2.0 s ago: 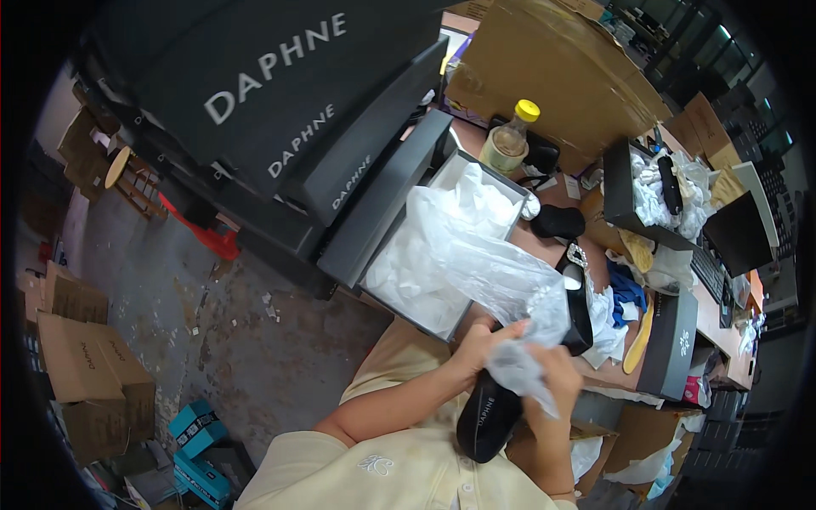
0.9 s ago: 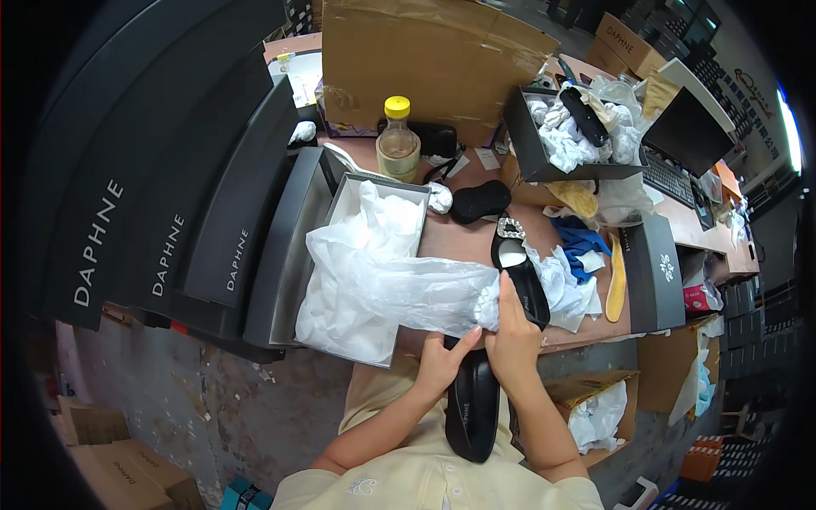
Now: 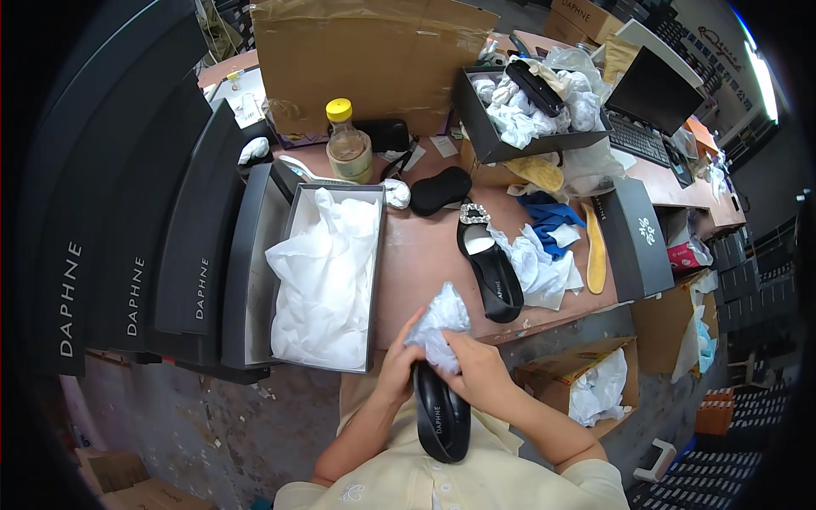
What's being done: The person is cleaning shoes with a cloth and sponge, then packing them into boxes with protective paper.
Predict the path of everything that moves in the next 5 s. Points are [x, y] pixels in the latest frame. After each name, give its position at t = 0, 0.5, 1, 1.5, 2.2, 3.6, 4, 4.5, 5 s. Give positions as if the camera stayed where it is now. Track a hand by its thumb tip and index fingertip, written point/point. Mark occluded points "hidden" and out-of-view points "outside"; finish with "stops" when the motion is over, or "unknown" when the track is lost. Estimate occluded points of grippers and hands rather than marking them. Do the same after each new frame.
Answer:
black high-heeled shoe with jeweled buckle: [441, 385] [446, 373] [463, 343] [488, 318] [477, 316] [457, 320] [430, 312] [417, 279] [417, 279]
thin white tissue paper sheet: [440, 329] [439, 298] [451, 277] [465, 268] [452, 264] [462, 260] [417, 250] [416, 243] [416, 243]
thin white tissue paper sheet: [529, 261] [529, 261] [529, 261] [529, 261] [529, 261] [529, 261] [529, 261] [529, 261] [514, 321]
left hand: [424, 350]/[421, 308] [438, 331]/[428, 303] [425, 361]/[412, 308] [407, 394]/[399, 362] [455, 380]/[484, 347] [437, 345]/[437, 367] [444, 402]/[443, 404] [446, 359]/[447, 338] [507, 332]/[499, 290]
right hand: [445, 367]/[443, 338] [441, 328]/[439, 303] [459, 287]/[454, 261] [474, 243]/[462, 229] [462, 260]/[451, 236] [468, 265]/[461, 251] [425, 252]/[416, 236] [542, 281]/[536, 258] [545, 328]/[536, 311]

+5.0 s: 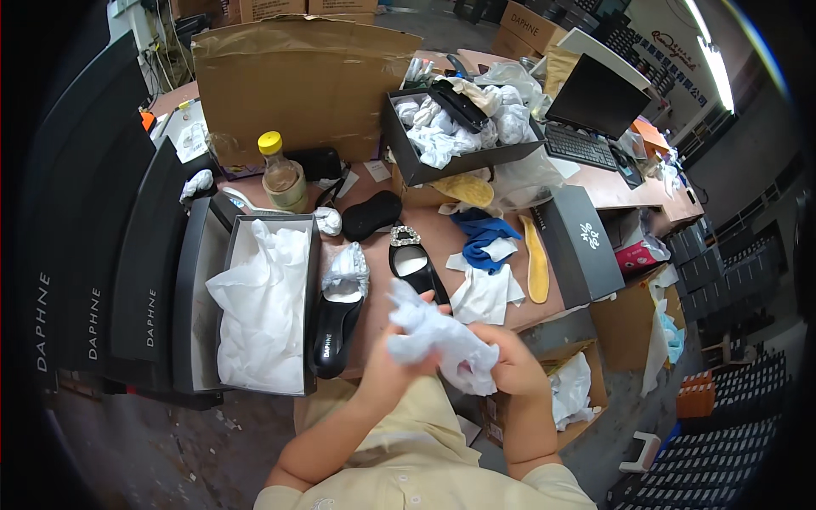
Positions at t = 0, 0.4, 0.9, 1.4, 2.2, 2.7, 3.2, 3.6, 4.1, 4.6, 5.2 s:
black high-heeled shoe with jeweled buckle: [414, 268] [414, 268] [414, 268] [414, 268] [414, 268] [414, 268] [414, 268] [414, 268] [414, 268] [414, 268] [627, 324]
thin white tissue paper sheet: [440, 339] [388, 345] [395, 351] [397, 394] [405, 419] [376, 395] [387, 420] [383, 392] [373, 343] [334, 339] [412, 233]
left hand: [433, 351]/[423, 310] [294, 320]/[299, 312] [334, 349]/[332, 324] [317, 404]/[330, 387] [323, 447]/[318, 436] [269, 389]/[261, 378] [290, 447]/[284, 426] [279, 395]/[272, 374] [353, 421]/[354, 393] [314, 355]/[312, 330] [409, 254]/[432, 231]
right hand: [473, 344]/[463, 328] [489, 333]/[474, 322] [440, 351]/[424, 329] [459, 404]/[451, 394] [487, 387]/[480, 386] [473, 380]/[462, 375] [476, 374]/[467, 370] [487, 343]/[479, 343] [511, 329]/[498, 323] [454, 343]/[466, 305] [609, 418]/[641, 385]

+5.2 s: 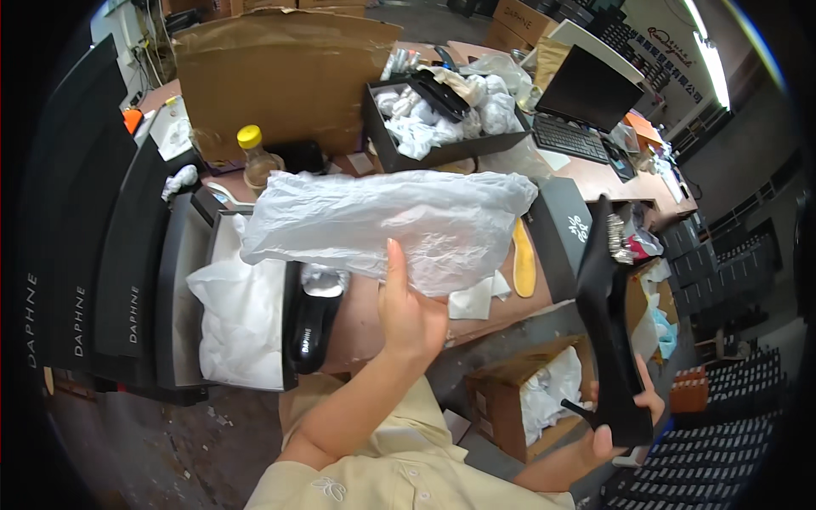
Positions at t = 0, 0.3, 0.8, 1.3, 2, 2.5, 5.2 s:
black high-heeled shoe with jeweled buckle: [612, 325] [435, 346] [396, 345] [389, 382] [384, 393] [383, 425] hidden
thin white tissue paper sheet: [393, 226] [392, 263] [372, 287] [367, 309] [397, 285] [394, 321] [392, 277]
left hand: [386, 247]/[412, 224] [373, 288]/[388, 284] [384, 324]/[400, 329] [386, 354]/[394, 354] [390, 366]/[409, 351] [401, 360]/[412, 345] unknown
right hand: [592, 423]/[629, 389] [458, 405]/[488, 373] [406, 415]/[427, 386] [412, 300]/[415, 283] [459, 277]/[460, 277] [405, 373]/[400, 361] [461, 341]/[463, 310]

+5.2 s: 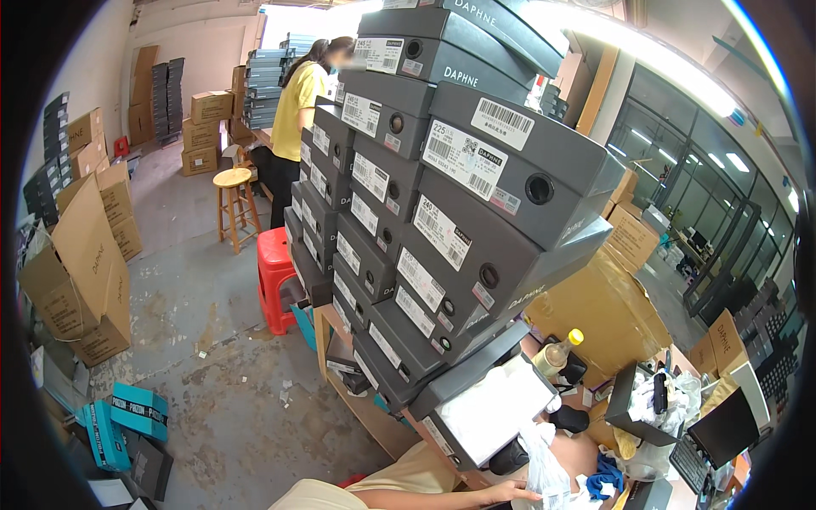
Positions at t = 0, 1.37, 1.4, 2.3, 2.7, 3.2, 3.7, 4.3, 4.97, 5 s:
thin white tissue paper sheet: [546, 469] [571, 473] [571, 473] [550, 462] [544, 464] [547, 466] [541, 481] [552, 478] [550, 489] [552, 489]
right hand: outside outside/[549, 507] outside/[544, 504] [511, 504]/[527, 495] [519, 507]/[547, 493] [521, 504]/[564, 490] outside/[558, 507] [537, 496]/[559, 449] outside outside

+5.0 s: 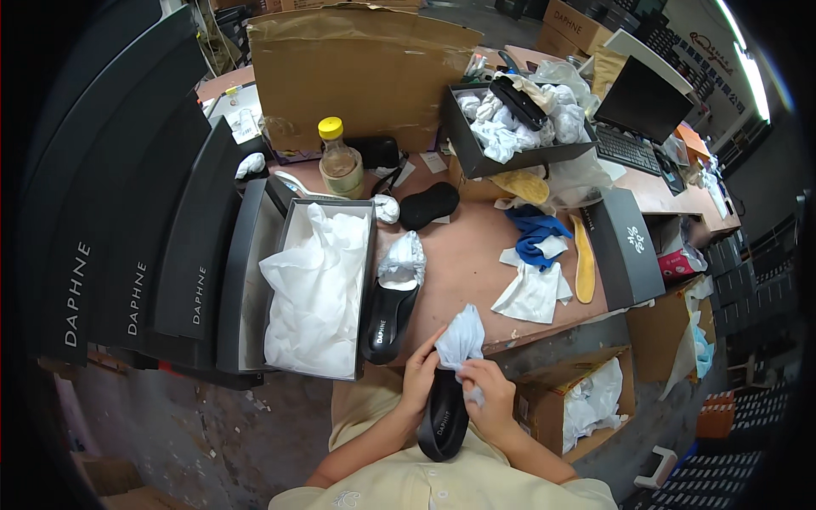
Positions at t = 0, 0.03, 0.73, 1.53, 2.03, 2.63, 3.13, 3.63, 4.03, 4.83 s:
black high-heeled shoe with jeweled buckle: [447, 391] [447, 392] [446, 390] [457, 378] [469, 367] [480, 289] stops
thin white tissue paper sheet: [462, 342] [464, 338] [457, 331] [458, 319] [458, 312] [478, 243] stops
crumpled white paper ball: [385, 208] [385, 208] [385, 208] [385, 208] [385, 208] [388, 206] [497, 122] [563, 90] hidden hidden
white fabric shoe bag: [315, 286] [315, 286] [315, 286] [315, 286] [315, 286] [315, 286] [315, 286] [315, 286] [322, 295] [255, 308]
left hand: [445, 353]/[450, 330] [445, 352]/[449, 329] [444, 347]/[445, 326] [448, 335]/[447, 314] [456, 325]/[453, 305] [370, 382]/[364, 354] [388, 398]/[391, 386] [342, 373]/[328, 347] [316, 327]/[320, 314] [230, 324]/[208, 298]
right hand: [463, 381]/[470, 365] [463, 379]/[468, 362] [453, 371]/[449, 359] [464, 334]/[466, 291] [471, 321]/[465, 291] [399, 221]/[393, 191] [496, 143]/[506, 108] [554, 91]/[574, 98] [423, 272]/[412, 237] [358, 269]/[354, 260]

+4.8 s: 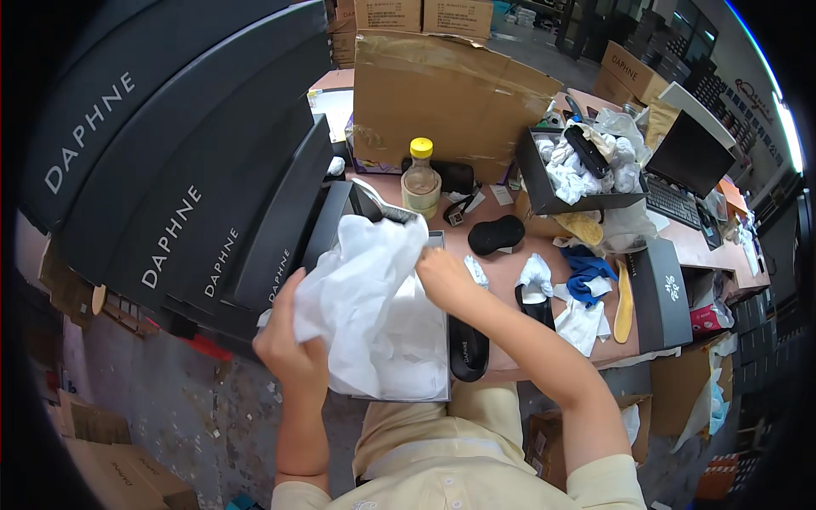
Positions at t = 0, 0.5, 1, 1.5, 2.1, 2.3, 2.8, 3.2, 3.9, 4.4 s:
white fabric shoe bag: [354, 293] [353, 293] [397, 292] [401, 294] [355, 296] [327, 263] [399, 266] [548, 264] [485, 262] [510, 240]
small white paper wad: hidden [415, 230] [597, 162] [549, 137] hidden hidden hidden hidden hidden hidden
left hand: [319, 304]/[300, 277] [297, 344]/[290, 319] [326, 336]/[314, 318] [336, 338]/[327, 326] [287, 351]/[281, 332] [266, 348]/[266, 326] [376, 320]/[369, 291] [388, 373]/[380, 361] [398, 317]/[391, 288] [395, 362]/[393, 357]
right hand: [425, 282]/[422, 273] [425, 236]/[426, 221] [601, 159]/[602, 154] [555, 142]/[554, 127] [560, 144]/[553, 127] [474, 205]/[465, 195] [431, 305]/[429, 239] [590, 255]/[584, 244] [501, 263]/[502, 240] [553, 234]/[559, 217]

